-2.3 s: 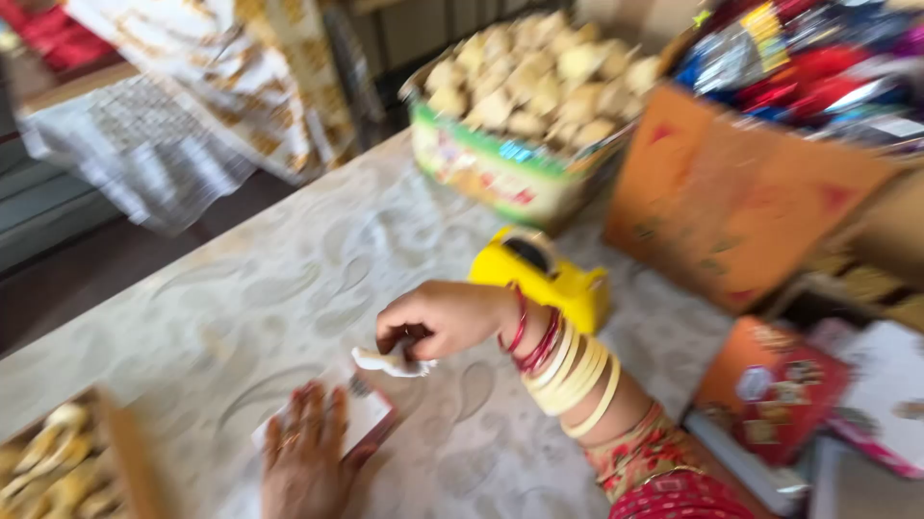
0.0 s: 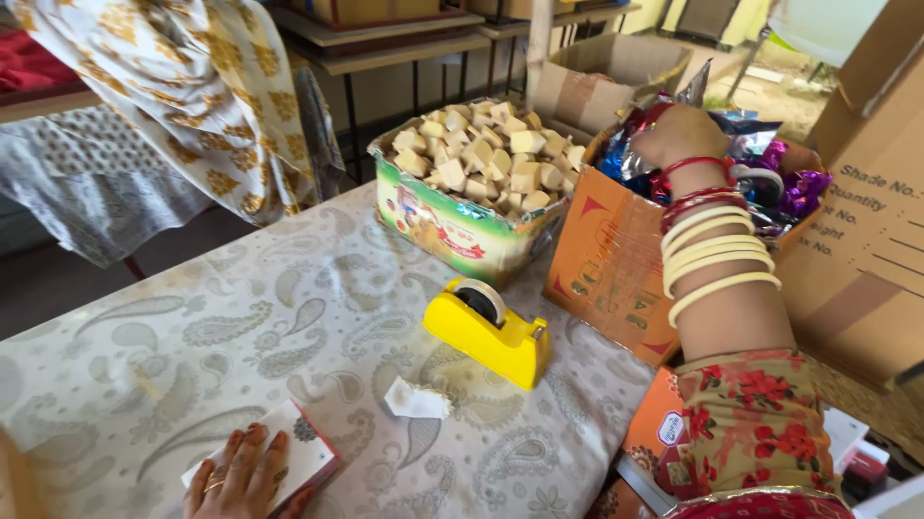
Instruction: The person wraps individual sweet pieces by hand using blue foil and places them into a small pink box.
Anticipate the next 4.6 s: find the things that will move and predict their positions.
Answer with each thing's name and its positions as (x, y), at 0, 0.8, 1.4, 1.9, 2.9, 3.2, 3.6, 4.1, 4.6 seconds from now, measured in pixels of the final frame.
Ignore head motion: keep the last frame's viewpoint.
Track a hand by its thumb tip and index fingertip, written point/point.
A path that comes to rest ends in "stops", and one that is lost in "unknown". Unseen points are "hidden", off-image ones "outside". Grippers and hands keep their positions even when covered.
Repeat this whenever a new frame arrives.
blue and silver foil sheet: (690, 98) (698, 78) (270, 436) (239, 460) (253, 450) (213, 459) (275, 453) (231, 373) (207, 427)
left hand: (305, 486)/(279, 432) (305, 486)/(278, 424) (307, 464)/(231, 388) (139, 415)/(145, 407) (164, 435)/(162, 433) (148, 440)/(167, 424) (168, 467)/(148, 435) (171, 437)/(157, 433) (107, 461)/(118, 446)
right hand: (639, 136)/(662, 134) outside (298, 415)/(284, 411) (234, 443)/(228, 414) (266, 365)/(267, 355) (247, 402)/(240, 399) (293, 342)/(287, 327) (231, 502)/(173, 446) outside/(224, 501)

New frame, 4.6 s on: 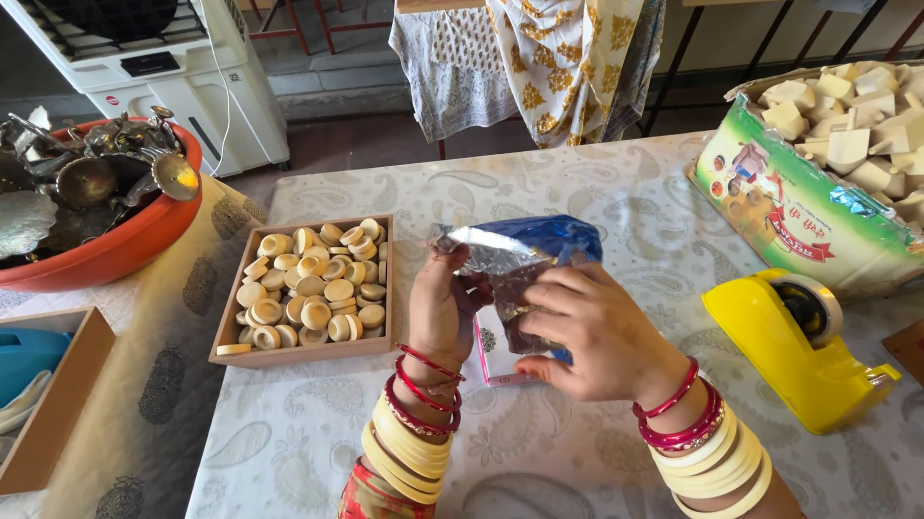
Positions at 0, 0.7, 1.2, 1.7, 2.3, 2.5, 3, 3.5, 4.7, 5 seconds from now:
blue and silver foil sheet: (523, 267) (550, 270) (508, 289) (505, 300) (508, 325) (515, 319) (556, 352) (587, 302) (551, 353) (530, 328)
left hand: (451, 254)/(458, 248) (471, 268)/(486, 265) (524, 272)/(517, 254) (487, 283)/(492, 256) (476, 264)/(482, 258) (473, 261)/(477, 256) (516, 285)/(521, 275) (506, 294)/(511, 282) (538, 356)/(564, 337) (518, 335)/(537, 291)
right hand: (528, 355)/(525, 324) (585, 268)/(578, 257) (561, 296)/(553, 288) (651, 266)/(653, 253) (573, 322)/(562, 320) (600, 329)/(588, 333) (609, 297)/(621, 223) (632, 243)/(641, 228) (581, 277)/(594, 261) (545, 332)/(545, 326)

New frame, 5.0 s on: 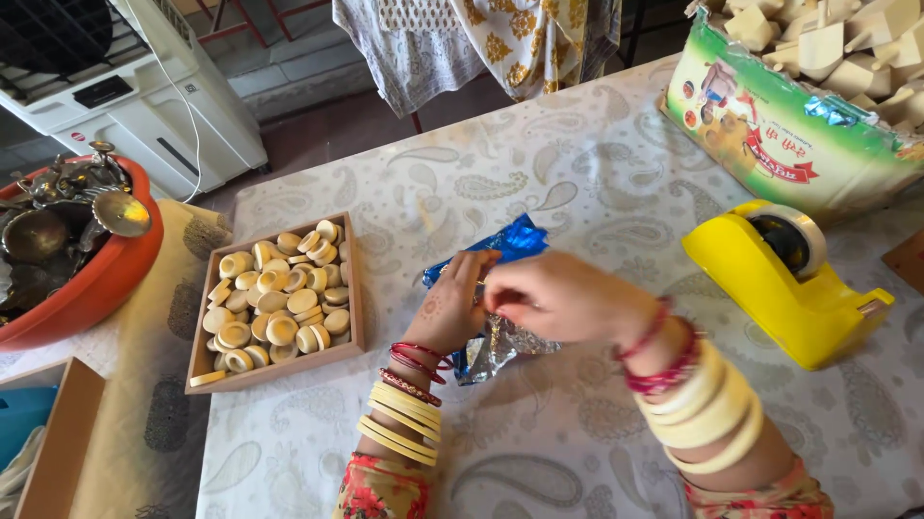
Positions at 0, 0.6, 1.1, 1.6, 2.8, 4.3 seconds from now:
blue and silver foil sheet: (491, 296) (463, 293) (529, 310) (531, 327) (530, 301) (511, 325)
left hand: (484, 303)/(495, 255) (441, 312)/(444, 302) (473, 327)/(457, 308) (454, 320)/(447, 312) (443, 330)/(447, 323) (505, 375)/(453, 289)
right hand: (502, 298)/(501, 292) (493, 341)/(448, 287) (505, 325)/(492, 302) (488, 336)/(468, 301) (503, 360)/(460, 289) (525, 275)/(526, 225)

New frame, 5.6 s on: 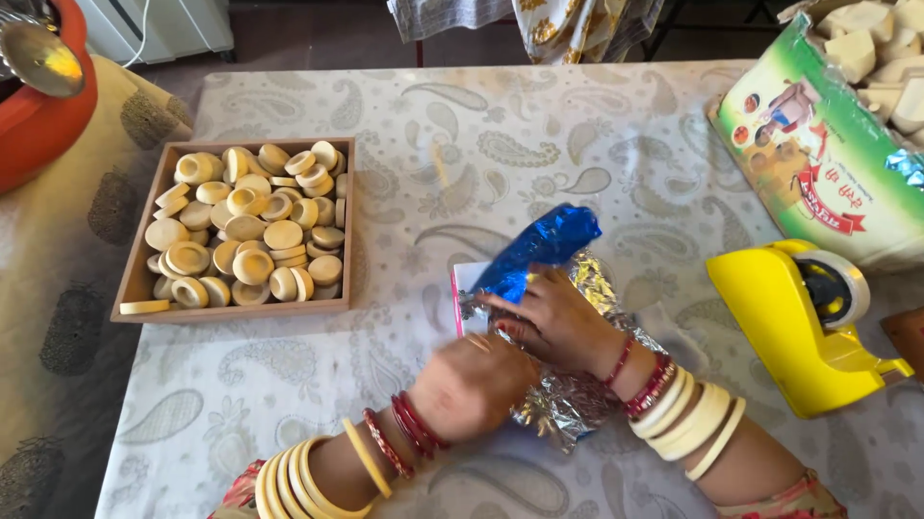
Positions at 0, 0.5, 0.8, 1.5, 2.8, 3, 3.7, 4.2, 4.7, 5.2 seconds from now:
blue and silver foil sheet: (556, 317) (546, 312) (544, 311) (541, 304) (534, 306) (538, 306) (526, 329) (526, 329) (524, 376) (521, 333)
left hand: (510, 377)/(513, 363) (489, 326)/(473, 312) (474, 324)/(463, 314) (465, 315)/(457, 305) (434, 280)/(432, 278) (423, 283)/(413, 275) (443, 275)/(436, 264) (439, 291)/(426, 265) (516, 365)/(500, 296) (498, 368)/(474, 260)
right hand: (504, 326)/(491, 298) (492, 333)/(493, 256) (507, 313)/(492, 257) (513, 299)/(496, 266) (489, 370)/(467, 334) (490, 375)/(477, 351) (500, 368)/(484, 353) (488, 387)/(474, 303) (518, 332)/(517, 316) (553, 279)/(547, 259)

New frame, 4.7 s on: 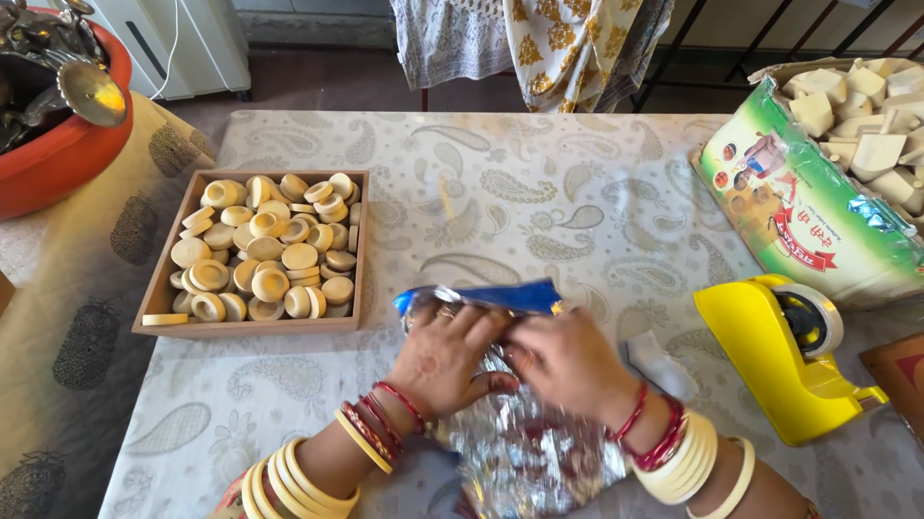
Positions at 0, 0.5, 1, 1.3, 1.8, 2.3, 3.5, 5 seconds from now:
blue and silver foil sheet: (520, 396) (517, 358) (513, 353) (528, 370) (524, 415) (536, 423) (534, 376) (536, 344)
small pink and white box: hidden hidden hidden (615, 256) (536, 363) (533, 371) (531, 382) hidden
left hand: (513, 385)/(499, 319) (495, 391)/(474, 285) (493, 397)/(476, 296) (489, 423)/(496, 302) (460, 338)/(463, 291) (461, 315)/(463, 294) (493, 400)/(517, 334) (488, 376)/(493, 352)
right hand: (515, 354)/(514, 339) (548, 307)/(542, 289) (575, 287)/(563, 267) (652, 240)/(640, 220) (543, 324)/(525, 309) (531, 341)/(518, 324) (562, 355)/(553, 350) (575, 383)/(576, 346)

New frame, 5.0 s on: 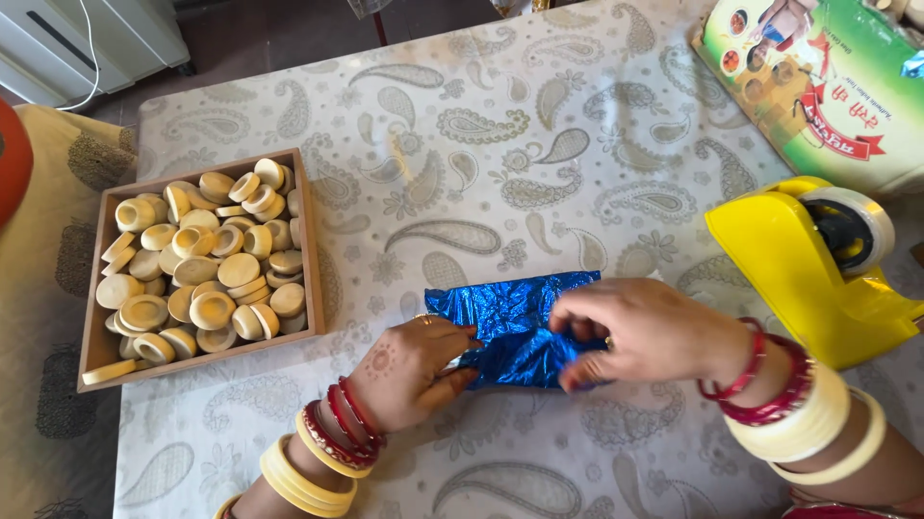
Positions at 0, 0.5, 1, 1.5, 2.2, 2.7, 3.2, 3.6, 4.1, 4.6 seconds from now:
blue and silver foil sheet: (517, 332) (525, 311) (513, 316) (503, 305) (511, 304) (527, 307) (514, 309) (503, 296) (493, 296) (492, 294)
left hand: (468, 377)/(471, 347) (462, 376)/(480, 344) (467, 376)/(479, 346) (417, 290)/(415, 303) (525, 361)/(537, 321) (517, 376)/(530, 318) (517, 369)/(524, 317) (499, 353)/(511, 307) (493, 345)/(497, 302) (493, 345)/(497, 302)
right hand: (566, 371)/(564, 325) (648, 372)/(609, 314) (576, 355)/(580, 330) (562, 333)/(564, 306) (569, 329)/(569, 298) (591, 271)/(600, 257) (567, 351)/(557, 337) (599, 366)/(612, 325) (614, 335)/(611, 316) (581, 341)/(588, 329)

